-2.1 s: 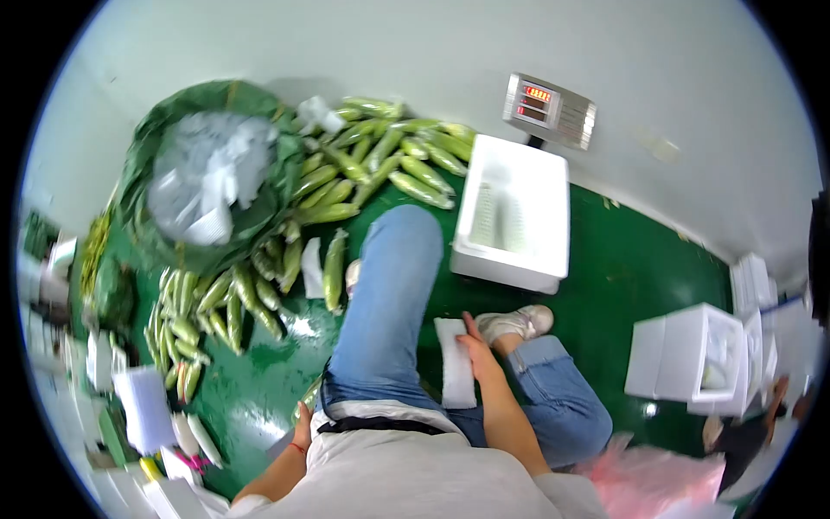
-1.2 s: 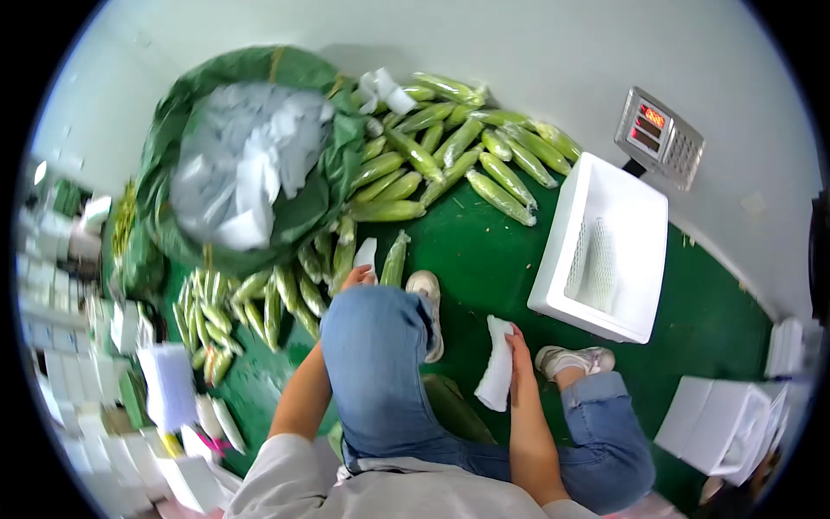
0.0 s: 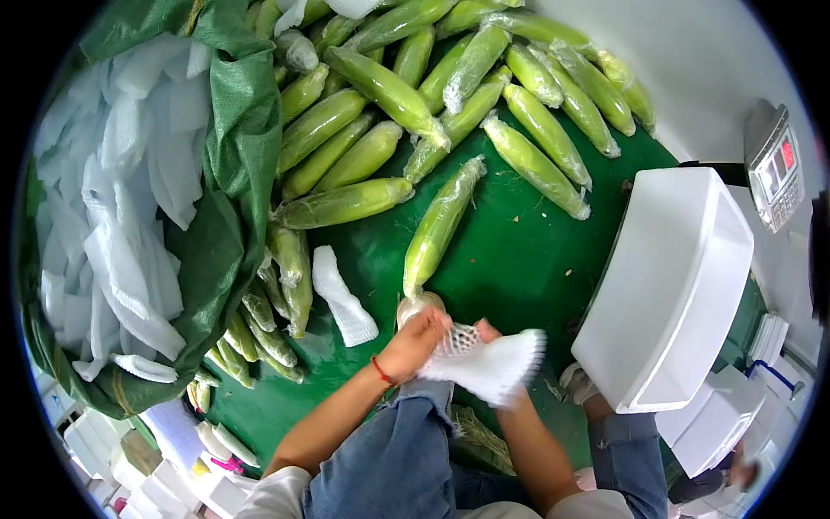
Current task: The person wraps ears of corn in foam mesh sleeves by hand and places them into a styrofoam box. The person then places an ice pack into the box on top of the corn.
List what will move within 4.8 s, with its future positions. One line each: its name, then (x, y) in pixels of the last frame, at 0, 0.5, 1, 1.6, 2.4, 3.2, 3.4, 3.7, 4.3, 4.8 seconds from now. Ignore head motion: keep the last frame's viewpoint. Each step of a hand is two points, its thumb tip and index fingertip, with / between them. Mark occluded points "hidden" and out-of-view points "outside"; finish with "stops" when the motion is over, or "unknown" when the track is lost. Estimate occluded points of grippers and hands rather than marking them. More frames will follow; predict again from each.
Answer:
ear of corn: (441, 227) (447, 226) (437, 282) (728, 320) hidden hidden hidden hidden hidden hidden
ear of corn: (534, 166) (534, 166) (534, 166) (534, 166) (534, 166) (534, 166) (534, 166) (534, 166) (484, 247) (513, 254)
white foam mesh sleeve: (486, 363) (422, 315) (439, 273) (722, 323) hidden hidden hidden hidden hidden hidden
white foam mesh sleeve: (341, 297) (341, 297) (341, 297) (341, 297) (350, 315) (474, 361) (463, 374) (478, 370) (488, 322) (505, 249)
left hand: (452, 332)/(451, 331) (411, 280)/(418, 241) (434, 248)/(449, 236) (616, 422)/(655, 409) (349, 270)/(332, 246) (471, 299)/(468, 296) (463, 300)/(458, 299) (471, 349)/(484, 321) (461, 261)/(471, 261) (490, 217)/(488, 219)
right hand: (472, 322)/(457, 328) (447, 280)/(453, 244) (468, 256)/(466, 250) (724, 323)/(749, 299) (678, 335)/(687, 304) (491, 281)/(467, 267) (490, 324)/(473, 313) (494, 311)/(492, 307) (493, 283)/(499, 266) (526, 239)/(514, 226)

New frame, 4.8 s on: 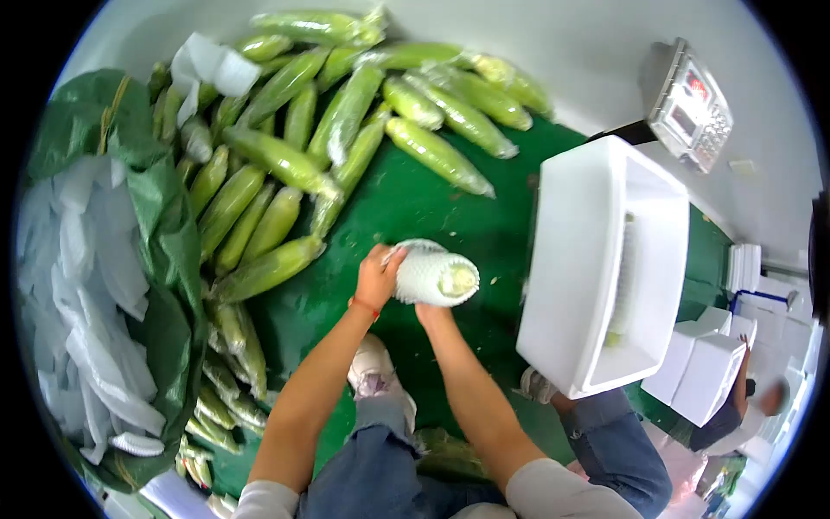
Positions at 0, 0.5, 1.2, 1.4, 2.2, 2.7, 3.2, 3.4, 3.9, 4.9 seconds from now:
ear of corn: (438, 276) (636, 378) (580, 180) (604, 189) hidden hidden hidden hidden hidden hidden
ear of corn: (281, 161) (281, 161) (281, 161) (281, 161) (281, 161) (281, 161) (272, 149) (285, 166) (407, 248) (459, 252)
ear of corn: hidden hidden hidden hidden (212, 213) (212, 213) (242, 193) (248, 210) (300, 216) (288, 227)
white foam mesh sleeve: (428, 274) (628, 390) (600, 186) (615, 195) hidden hidden hidden hidden hidden hidden
white foam mesh sleeve: hidden hidden hidden hidden hidden hidden (211, 196) (225, 221) (294, 248) (446, 384)
white foam mesh sleeve: hidden hidden hidden hidden hidden (355, 277) (373, 302) stops
bunch of white foam mesh sleeves: hidden hidden hidden hidden (99, 307) (275, 397) (297, 378) stops
left hand: (397, 251)/(399, 252) (556, 382)/(559, 276) (557, 395)/(581, 375) (560, 398)/(598, 368) (98, 290)/(78, 266) (331, 381)/(317, 349) (255, 212)/(232, 179) (258, 220)/(244, 193) (295, 255)/(289, 231) (431, 384)/(444, 342)
right hand: (440, 262)/(426, 252) (666, 409)/(634, 336) (617, 202)/(627, 181) (608, 212)/(626, 180) (380, 410)/(372, 394) (373, 344)/(371, 326) (283, 179)/(298, 144) (300, 197)/(309, 154) (414, 332)/(411, 307) (456, 384)/(455, 350)

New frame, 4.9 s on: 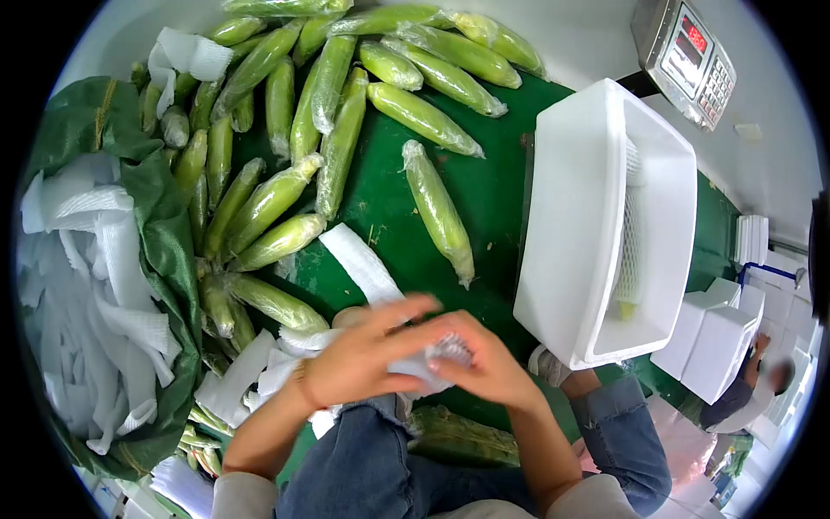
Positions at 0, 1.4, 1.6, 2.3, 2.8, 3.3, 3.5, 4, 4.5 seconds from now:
ear of corn: (437, 211) (423, 307) (436, 285) (627, 264) hidden hidden hidden hidden (630, 229)
ear of corn: (276, 241) (276, 241) (276, 241) (276, 241) (276, 241) (276, 241) (284, 257) (375, 290) (437, 362)
white foam mesh sleeve: (431, 359) (412, 335) (430, 286) (627, 260) hidden hidden hidden hidden (630, 229)
white foam mesh sleeve: (363, 265) (363, 265) (363, 265) (367, 282) (388, 393) (284, 256) (290, 287) (355, 297) (463, 377)
left hand: (413, 359)/(423, 312) (395, 283)/(408, 281) (411, 274)/(414, 273) (339, 271)/(331, 248) (371, 297)/(371, 283) (284, 276)/(274, 258) (299, 273)/(279, 248) (341, 265)/(348, 270) (416, 322)/(407, 258)
right hand: (442, 359)/(442, 322) (452, 282)/(444, 287) (450, 280)/(442, 273) (639, 218)/(652, 201) (394, 311)/(387, 292) (314, 245)/(307, 218) (307, 258)/(300, 245) (365, 255)/(363, 261) (474, 326)/(444, 293)

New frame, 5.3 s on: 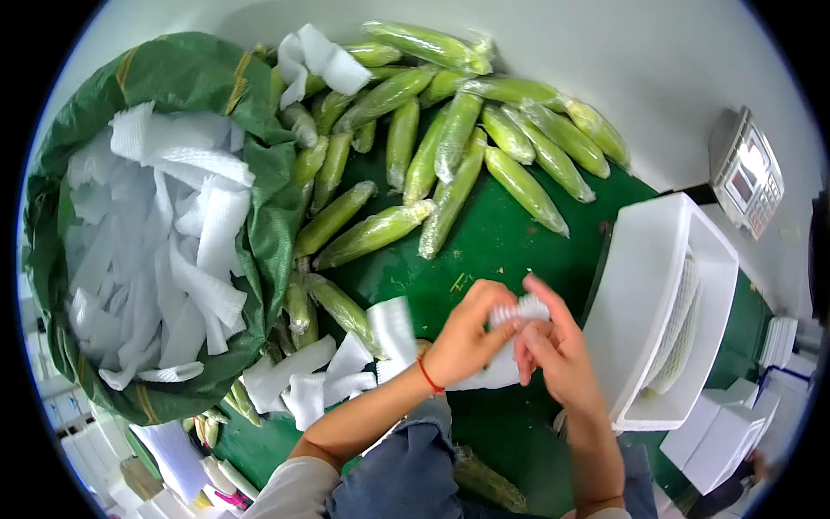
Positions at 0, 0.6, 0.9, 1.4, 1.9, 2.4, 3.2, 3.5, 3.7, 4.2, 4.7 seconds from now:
white styrofoam box: (661, 311) (661, 311) (661, 311) (661, 311) (661, 311) (661, 311) (661, 311) (663, 319) (661, 332) (655, 344) (655, 344)
ear of corn: hidden hidden hidden hidden hidden (684, 335) (684, 335) (684, 335) (684, 335) (677, 369) (676, 376)
ear of corn: (344, 311) (344, 311) (344, 311) (345, 309) (438, 316) (379, 326) (748, 349) (731, 391) (712, 368) (704, 342) (698, 346)
white foam mesh sleeve: hidden hidden hidden hidden hidden (684, 335) (684, 335) (684, 335) (684, 335) (677, 369) (676, 376)
white foam mesh sleeve: (503, 344) (476, 398) (465, 397) (383, 376) (428, 342) (383, 335) (738, 353) (724, 397) (708, 374) (703, 348) (698, 346)
left hand: (504, 320)/(502, 299) (467, 330)/(457, 324) (433, 374)/(431, 366) (355, 342)/(345, 316) (411, 299)/(413, 303) (381, 273)/(402, 264) (534, 366)/(594, 337) (651, 399)/(670, 376) (660, 431)/(675, 406) (671, 394)/(690, 363) (681, 348)/(706, 327)
right hand: (533, 344)/(537, 292) (466, 358)/(463, 326) (451, 342)/(447, 328) (375, 341)/(371, 316) (462, 290)/(451, 289) (428, 271)/(424, 262) (774, 370)/(764, 327) (757, 401)/(745, 374) (741, 380)/(736, 352) (723, 363)/(734, 326) (704, 404)/(728, 389)

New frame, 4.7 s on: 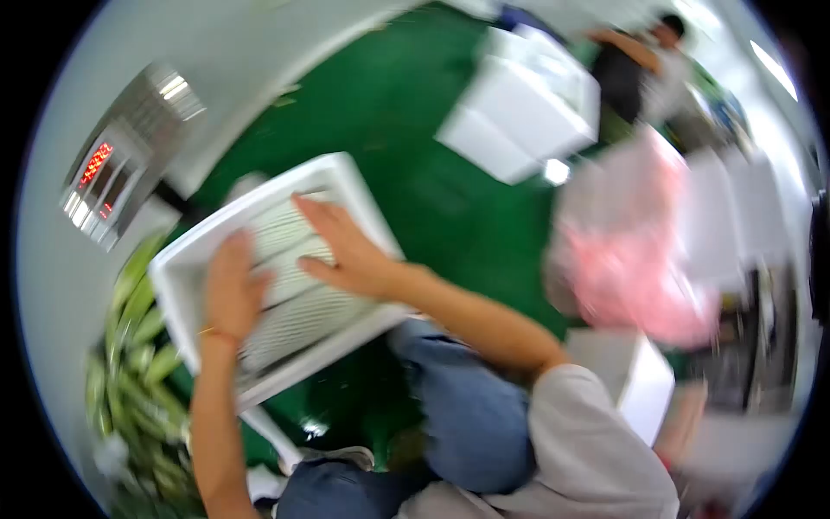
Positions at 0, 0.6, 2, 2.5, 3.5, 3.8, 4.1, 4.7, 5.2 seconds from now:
white styrofoam box: (283, 275) (283, 275) (283, 275) (283, 275) (283, 275) (283, 275) (283, 275) (336, 272) (473, 156)
white ice pack: hidden hidden hidden (608, 387) (295, 245) (247, 265) (227, 281) (599, 42) (599, 42)
worn foam box with green tape: (622, 376) (640, 407) (644, 347) stops
left hand: (262, 276)/(246, 235) (236, 318)/(241, 276) outside outside (311, 343)/(248, 294) (243, 298)/(194, 269) (222, 321)/(187, 287) (258, 345)/(225, 322) (362, 207)/(348, 168)
right hand: (316, 263)/(305, 214) (600, 408)/(588, 408) (624, 395)/(623, 380) (610, 356)/(612, 357) (311, 290)/(310, 262) (242, 292)/(259, 275) (255, 304)/(261, 283) (412, 264)/(435, 230) (553, 185)/(575, 148)

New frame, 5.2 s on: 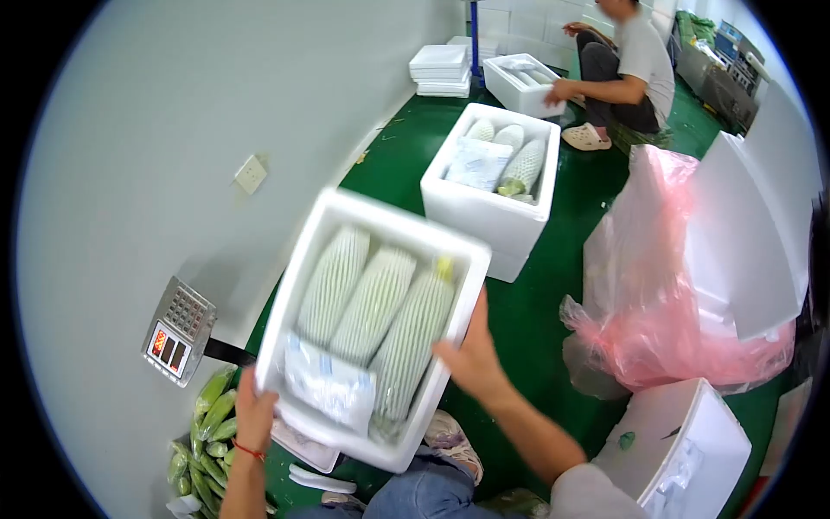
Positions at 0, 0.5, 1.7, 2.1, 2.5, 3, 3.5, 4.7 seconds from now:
white styrofoam box: (372, 327) (471, 153) (501, 121) stops
white styrofoam box: (778, 162) (778, 162) (778, 162) hidden hidden (140, 373) (108, 440) (260, 435)
left hand: (272, 396)/(267, 369) (386, 138)/(378, 143) unknown
right hand: (440, 343)/(476, 280) (522, 131)/(542, 89) unknown

